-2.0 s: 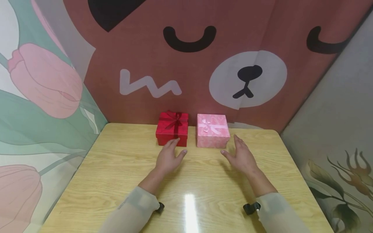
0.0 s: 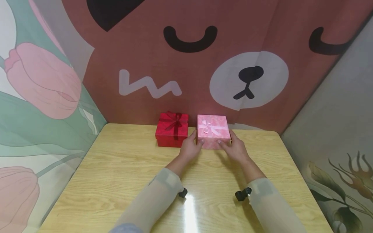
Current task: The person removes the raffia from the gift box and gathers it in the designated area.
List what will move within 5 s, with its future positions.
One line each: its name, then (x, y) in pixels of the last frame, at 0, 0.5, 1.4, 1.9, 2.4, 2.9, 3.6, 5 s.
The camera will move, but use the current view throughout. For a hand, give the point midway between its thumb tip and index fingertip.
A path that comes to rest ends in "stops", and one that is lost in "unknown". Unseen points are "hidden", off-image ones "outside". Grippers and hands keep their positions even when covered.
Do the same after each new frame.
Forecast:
pink gift box lid with bow: (213, 127) (213, 127) (212, 129) (211, 131) (210, 134) (209, 137) (208, 142) (205, 153)
pink gift box base: (213, 143) (212, 143) (212, 145) (210, 148) (209, 151) (208, 154) (207, 160) (205, 172)
left hand: (201, 135) (202, 134) (201, 136) (200, 139) (198, 142) (197, 145) (195, 150) (191, 163)
right hand: (226, 135) (225, 133) (225, 136) (224, 139) (223, 142) (222, 145) (221, 150) (220, 163)

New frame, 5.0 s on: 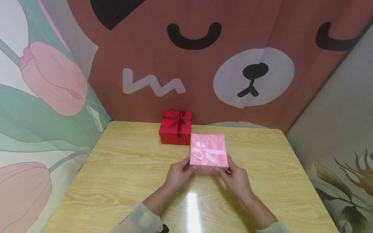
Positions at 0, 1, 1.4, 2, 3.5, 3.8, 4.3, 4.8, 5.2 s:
pink gift box lid with bow: (209, 151) (202, 153) (200, 152) (200, 150) (190, 142) (185, 142) (172, 143) (159, 147) (154, 149)
pink gift box base: (208, 169) (202, 172) (200, 171) (200, 156) stops
left hand: (195, 160) (188, 163) (186, 162) (186, 160) (175, 153) (169, 152) (155, 151) (141, 152) (136, 153)
right hand: (224, 161) (217, 163) (216, 162) (216, 161) (207, 153) (202, 153) (191, 155) (180, 157) (173, 160)

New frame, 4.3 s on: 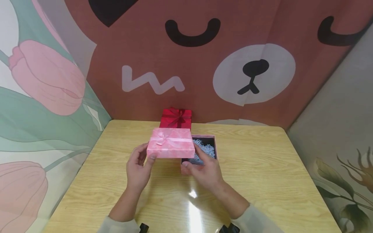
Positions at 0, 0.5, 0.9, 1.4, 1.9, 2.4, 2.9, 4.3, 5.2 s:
pink gift box lid with bow: (171, 142) (158, 146) (153, 148) (148, 151) (145, 153) (144, 155) (144, 158) stops
left hand: (154, 150) (140, 151) (135, 152) (129, 154) (128, 157) (127, 159) (128, 160) (127, 157) (136, 151)
right hand: (190, 153) (179, 156) (172, 159) (164, 162) (161, 164) (160, 162) (159, 164) (155, 164) (157, 158)

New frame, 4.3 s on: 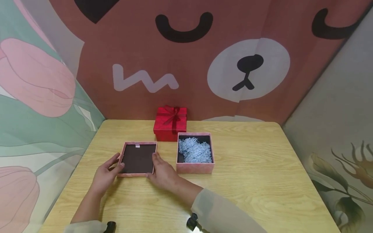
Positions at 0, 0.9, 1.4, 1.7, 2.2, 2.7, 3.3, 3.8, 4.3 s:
left hand: (122, 158) (130, 152) (143, 150) (150, 151) (160, 152) (171, 153) (179, 154) (182, 154) (182, 154)
right hand: (151, 164) (152, 158) (160, 154) (167, 151) (180, 148) (190, 147) (193, 148) (192, 149) (191, 151)

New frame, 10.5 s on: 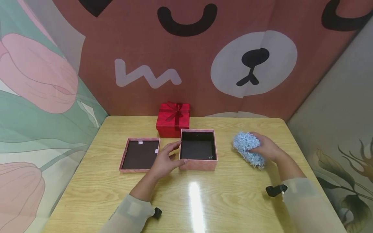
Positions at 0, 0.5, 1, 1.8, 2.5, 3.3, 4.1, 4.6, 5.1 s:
pink gift box base: (198, 150) (198, 150) (198, 150) (198, 150) (198, 150) (198, 150) (199, 149) (203, 150) (207, 150)
left hand: (186, 151) (186, 151) (186, 151) (185, 151) (186, 151) (186, 151) (186, 151) (190, 152) (195, 151)
right hand: (250, 142) (249, 147) (248, 147) (250, 141) (238, 139) (218, 148) (215, 152) (219, 153) (223, 153)

